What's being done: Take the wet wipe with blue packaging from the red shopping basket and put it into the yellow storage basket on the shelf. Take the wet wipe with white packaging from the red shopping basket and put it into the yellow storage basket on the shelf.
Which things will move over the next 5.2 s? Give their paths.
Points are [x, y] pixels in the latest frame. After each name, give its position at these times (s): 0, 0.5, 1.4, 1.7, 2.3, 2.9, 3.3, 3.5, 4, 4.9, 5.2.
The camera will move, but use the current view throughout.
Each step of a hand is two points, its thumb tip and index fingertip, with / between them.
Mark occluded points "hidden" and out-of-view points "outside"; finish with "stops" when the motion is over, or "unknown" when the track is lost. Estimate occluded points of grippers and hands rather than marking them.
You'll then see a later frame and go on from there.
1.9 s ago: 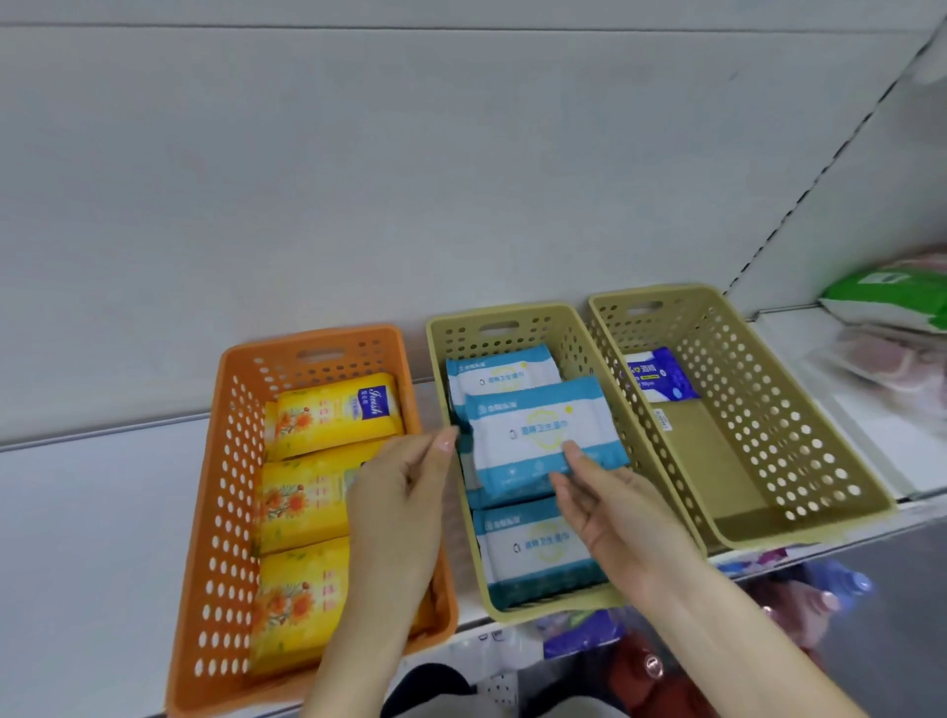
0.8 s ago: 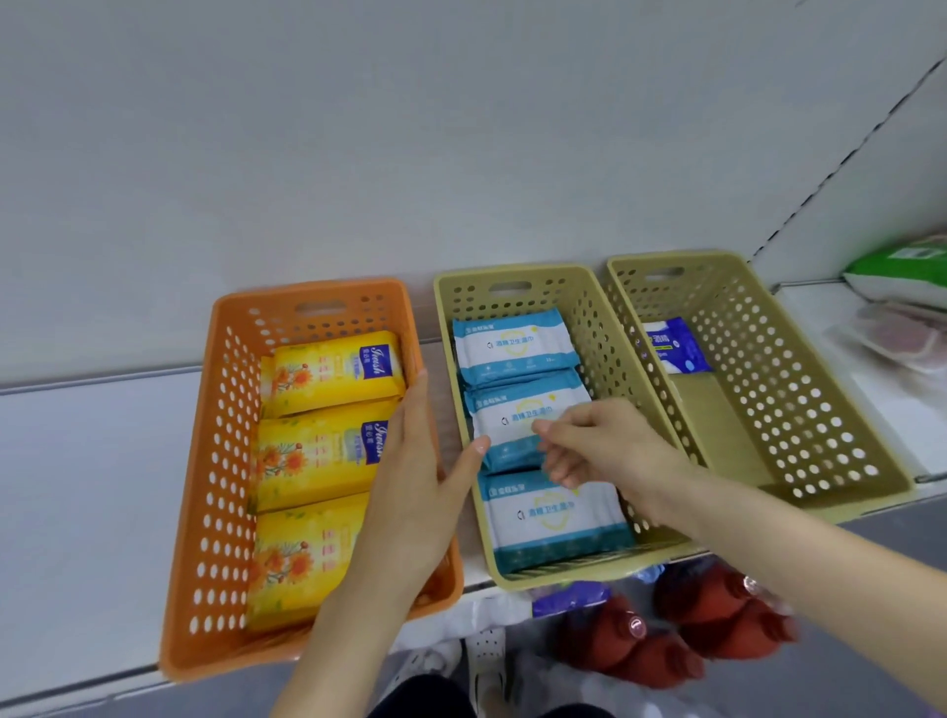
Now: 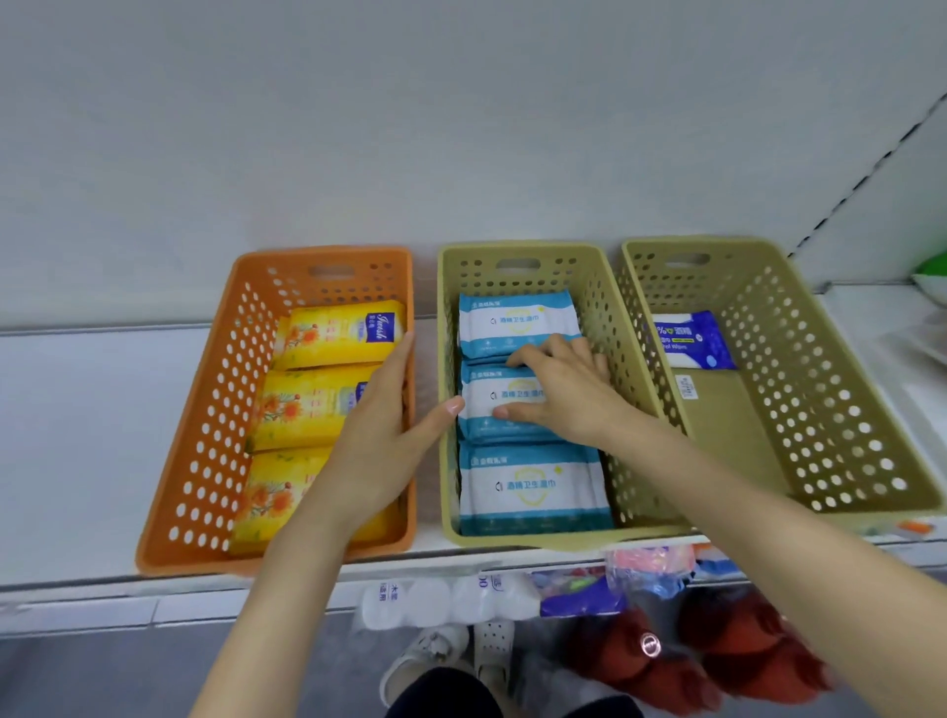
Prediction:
blue wet wipe pack: [518, 401] [545, 410] stops
left hand: [460, 396]/[414, 320] [320, 405]/[269, 328] outside outside outside outside outside outside outside outside unknown
right hand: [490, 405]/[505, 353] [470, 347]/[477, 302] outside outside outside outside outside outside outside outside unknown

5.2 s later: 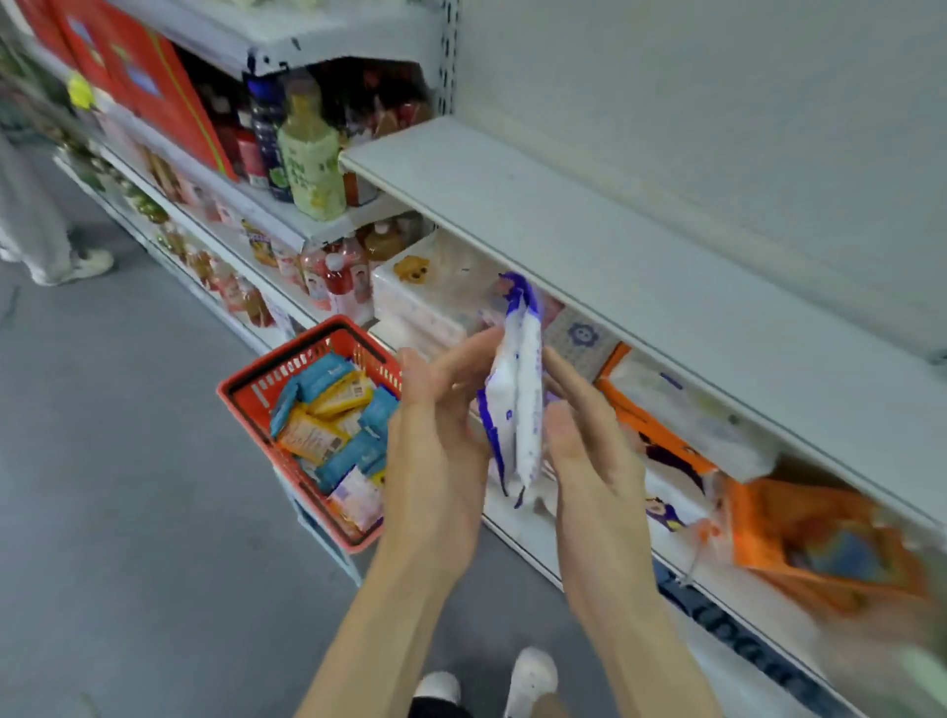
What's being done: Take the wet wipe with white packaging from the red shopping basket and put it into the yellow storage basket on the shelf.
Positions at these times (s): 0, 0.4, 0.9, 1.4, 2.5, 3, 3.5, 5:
white and navy alcohol wipe pack: [528, 388] outside hidden hidden hidden outside outside hidden
white and navy alcohol wipe pack: [502, 392] outside hidden hidden hidden outside outside hidden
left hand: [429, 335]/[510, 324] outside unknown
right hand: [532, 392]/[544, 322] outside unknown

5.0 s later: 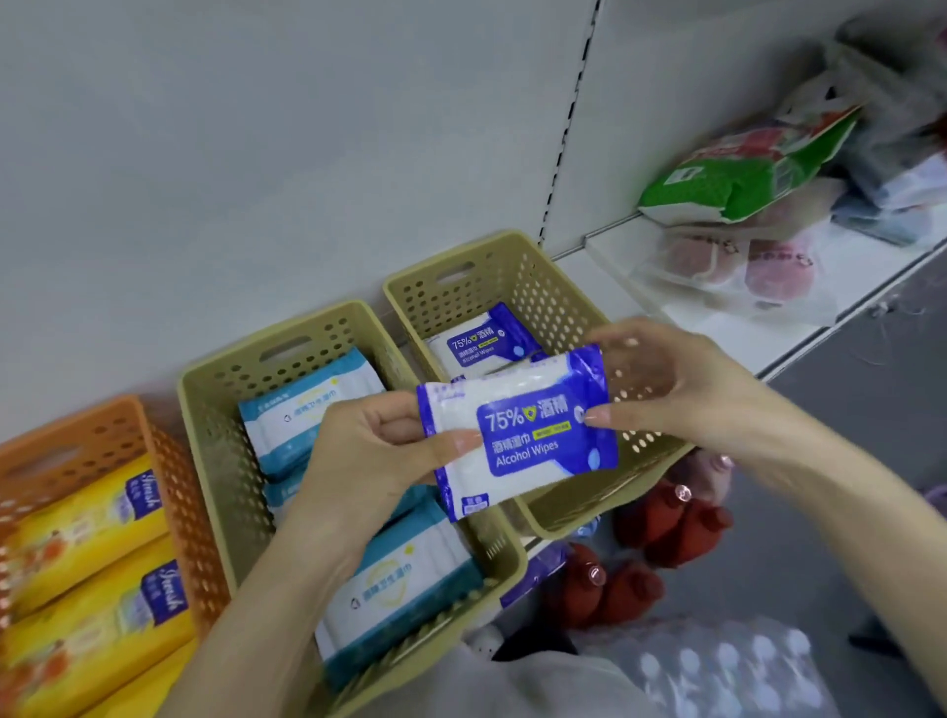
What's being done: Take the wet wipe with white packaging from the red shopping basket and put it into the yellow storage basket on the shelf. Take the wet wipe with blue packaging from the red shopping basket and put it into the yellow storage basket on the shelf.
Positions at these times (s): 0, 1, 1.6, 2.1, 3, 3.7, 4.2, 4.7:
white and navy alcohol wipe pack: [518, 431] [559, 466] [562, 466] [560, 464] hidden hidden hidden hidden
left hand: [477, 432]/[475, 404] [490, 452]/[449, 388] [490, 458]/[451, 389] [490, 454]/[451, 389] outside unknown
right hand: [585, 422]/[577, 349] [556, 458]/[505, 444] [591, 460]/[528, 432] [566, 468]/[530, 418] outside unknown

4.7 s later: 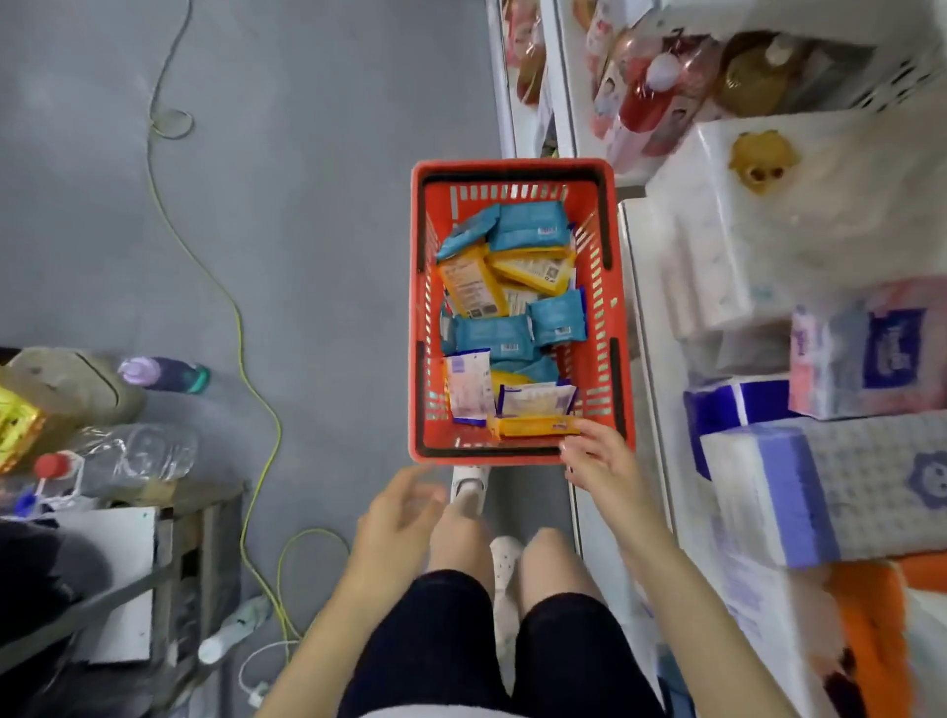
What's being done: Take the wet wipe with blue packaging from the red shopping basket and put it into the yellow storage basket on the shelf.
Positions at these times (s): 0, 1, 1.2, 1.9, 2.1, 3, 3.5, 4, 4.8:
blue wet wipe pack: [556, 317] [560, 322] [576, 306] [561, 332] [634, 550] hidden hidden hidden hidden
blue wet wipe pack: [488, 338] [492, 338] [501, 292] [497, 260] [465, 443] hidden hidden hidden hidden
left hand: [442, 493]/[444, 463] [501, 340]/[497, 314] [507, 293]/[495, 293] [585, 292]/[601, 276] [680, 528]/[685, 417] unknown
right hand: [565, 443]/[568, 419] [547, 321]/[556, 325] [568, 304]/[574, 304] [582, 373]/[606, 320] [597, 684]/[713, 617] unknown

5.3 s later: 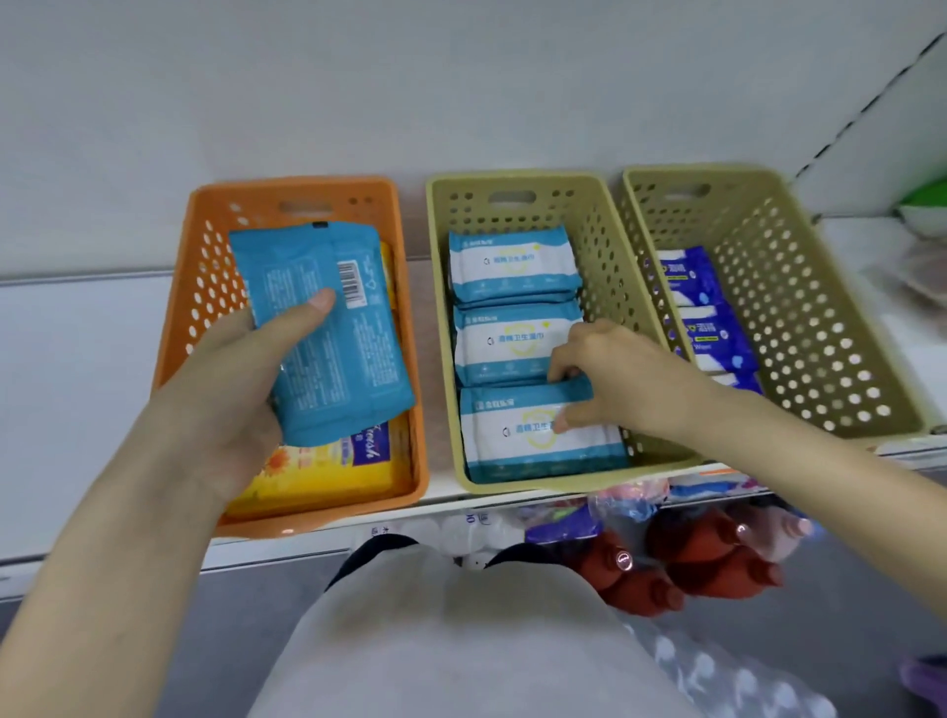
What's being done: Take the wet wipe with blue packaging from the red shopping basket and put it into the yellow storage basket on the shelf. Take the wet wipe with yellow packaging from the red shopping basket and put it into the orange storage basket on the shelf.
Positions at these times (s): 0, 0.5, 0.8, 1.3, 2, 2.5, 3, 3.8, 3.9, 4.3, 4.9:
blue wet wipe pack: [324, 332] [387, 297] [485, 237] [538, 261] [513, 319] [512, 245] [510, 250] [488, 273] [488, 273] hidden hidden
left hand: [331, 287]/[345, 274] [343, 211]/[401, 233] [439, 154]/[545, 196] [509, 295]/[522, 296] [463, 304]/[460, 298] [458, 304]/[399, 228] [456, 304]/[394, 224] outside outside outside outside
right hand: [545, 425]/[545, 374] [540, 338]/[534, 300] [467, 334]/[470, 234] [563, 272]/[525, 252] [528, 333]/[509, 345] [504, 255]/[505, 253] [511, 253]/[505, 270] [61, 441]/[71, 339] outside outside outside

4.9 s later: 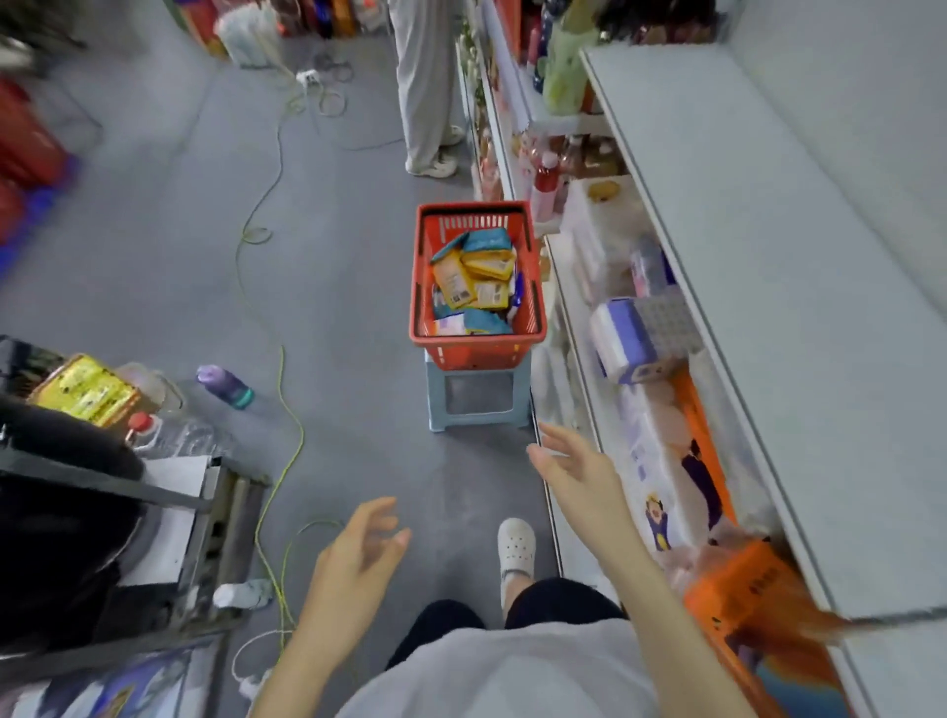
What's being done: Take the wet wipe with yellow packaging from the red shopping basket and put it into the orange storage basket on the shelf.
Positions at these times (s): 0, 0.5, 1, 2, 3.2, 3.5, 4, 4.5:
yellow wet wipe pack: [490, 265] [490, 265] [490, 265] [490, 266] [700, 665] hidden hidden hidden
left hand: [408, 538]/[409, 509] [438, 322]/[436, 303] [463, 260]/[450, 261] [466, 255]/[448, 261] unknown
right hand: [530, 447]/[532, 419] [519, 262]/[518, 253] [490, 262]/[501, 274] [495, 271]/[498, 268] unknown

